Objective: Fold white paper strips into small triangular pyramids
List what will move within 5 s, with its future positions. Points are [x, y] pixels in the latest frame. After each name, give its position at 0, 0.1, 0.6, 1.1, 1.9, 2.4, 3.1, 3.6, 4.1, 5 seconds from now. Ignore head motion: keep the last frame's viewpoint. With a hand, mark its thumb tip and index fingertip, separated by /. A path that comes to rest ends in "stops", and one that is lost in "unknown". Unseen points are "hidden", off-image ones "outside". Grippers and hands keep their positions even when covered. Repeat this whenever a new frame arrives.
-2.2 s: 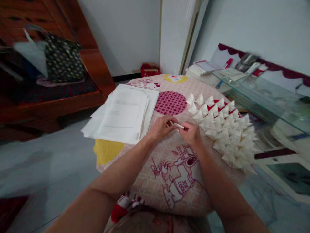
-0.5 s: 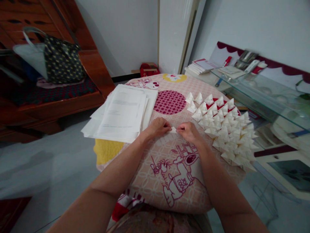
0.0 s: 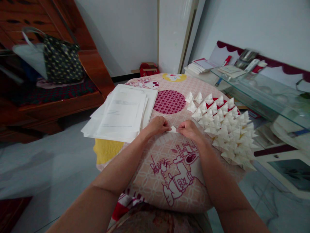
left hand: [170, 129]/[166, 132] [170, 129]/[166, 131] [167, 131]/[165, 131] [168, 131]/[165, 132] [168, 130]/[165, 131] [168, 129]/[165, 129] [168, 129]/[174, 130] [167, 129]/[173, 130] [170, 130]/[173, 128] [175, 128]/[172, 130]

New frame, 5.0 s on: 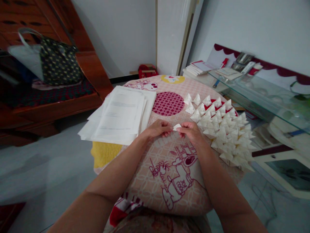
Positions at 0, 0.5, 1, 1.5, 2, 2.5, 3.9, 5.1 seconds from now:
small folded white paper pyramid: [177, 127] [177, 127] [178, 127] [176, 127] [176, 127] [171, 128] [170, 133] [166, 132]
left hand: [174, 130]/[170, 132] [174, 129]/[171, 131] [178, 131]/[171, 132] [176, 130]/[168, 133] [177, 130]/[167, 133] [169, 132]/[169, 131] [170, 131]/[169, 131] [162, 129]/[165, 127]
right hand: [177, 129]/[179, 133] [177, 128]/[180, 132] [177, 130]/[179, 132] [176, 130]/[179, 135] [176, 130]/[180, 136] [173, 134]/[174, 131] [172, 132]/[171, 133] [167, 131]/[166, 133]

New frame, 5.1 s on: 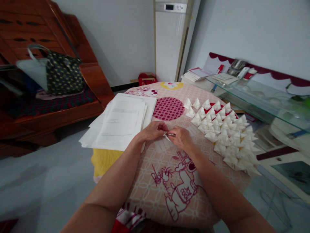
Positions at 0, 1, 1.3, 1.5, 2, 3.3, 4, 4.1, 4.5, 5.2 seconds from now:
small folded white paper pyramid: [168, 137] [169, 136] [170, 136] [170, 136] [169, 135] [174, 136] [174, 136] [174, 136] [173, 136] [174, 133]
left hand: [163, 134]/[167, 132] [163, 136]/[163, 137] [165, 134]/[166, 135] [166, 136]/[167, 134] [163, 133]/[168, 130] [168, 135]/[170, 135] [168, 134]/[170, 134] [167, 134]/[170, 134] [167, 135]/[169, 134] [171, 128]/[171, 124]
right hand: [168, 136]/[167, 137] [167, 136]/[166, 136] [167, 137]/[167, 136] [167, 137]/[167, 135] [168, 136]/[168, 136] [179, 135]/[174, 134] [182, 137]/[178, 139] [182, 136]/[179, 139] [177, 135]/[180, 140] [180, 134]/[178, 136]

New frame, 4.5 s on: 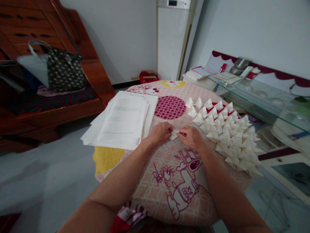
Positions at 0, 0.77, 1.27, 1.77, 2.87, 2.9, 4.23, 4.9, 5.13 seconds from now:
small folded white paper pyramid: [174, 135] [176, 132] [203, 111] [199, 108] [197, 108] stops
left hand: [168, 133]/[171, 133] [173, 127]/[172, 123] [168, 129]/[169, 125] [168, 130]/[170, 126] [168, 131]/[170, 127] [168, 131]/[170, 127] [168, 131]/[170, 127] [170, 127]/[170, 130] [160, 125]/[162, 127]
right hand: [179, 134]/[181, 139] [181, 134]/[180, 136] [207, 110]/[205, 114] [202, 107]/[200, 109] [201, 107]/[200, 110] [200, 107]/[200, 110] [204, 96]/[202, 103] [175, 128]/[178, 134] [176, 128]/[180, 134]

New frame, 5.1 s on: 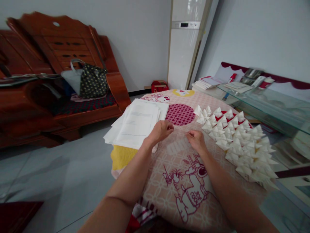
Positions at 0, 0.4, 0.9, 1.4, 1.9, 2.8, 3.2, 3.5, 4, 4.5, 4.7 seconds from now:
white printed paper sheet: [142, 122] [142, 122] [142, 122] [144, 121] [146, 118] [180, 130] [187, 135] [187, 132] [184, 138] stops
left hand: [170, 130]/[172, 131] [152, 142]/[156, 128] [152, 139]/[154, 131] [152, 135]/[153, 132] [152, 126]/[148, 133] [179, 126]/[177, 132] [168, 121]/[177, 133] [163, 138]/[176, 131] [175, 138]/[175, 140] [170, 137]/[169, 135] [168, 135]/[167, 123]
right hand: [185, 133]/[188, 139] [186, 133]/[189, 139] [186, 133]/[189, 139] [186, 133]/[189, 140] [186, 134]/[187, 139] [185, 142]/[189, 147] [201, 146]/[203, 149] [203, 140]/[203, 141] [199, 141]/[202, 144] [198, 140]/[201, 144] [197, 137]/[198, 141]

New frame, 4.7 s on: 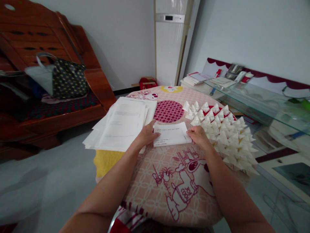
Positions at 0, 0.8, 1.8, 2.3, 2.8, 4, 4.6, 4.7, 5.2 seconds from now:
left hand: [157, 134]/[156, 121] [156, 135]/[156, 131] [156, 135]/[155, 129] [156, 135]/[155, 130] [158, 136]/[168, 133] [169, 145]/[173, 138] [169, 145]/[175, 136] stops
right hand: [187, 133]/[187, 137] [185, 133]/[182, 131] [186, 132]/[183, 130] [186, 132]/[183, 130] [185, 132]/[182, 130] [175, 144]/[173, 146] [189, 144]/[187, 145] [193, 143]/[191, 144] [175, 145]/[174, 145]

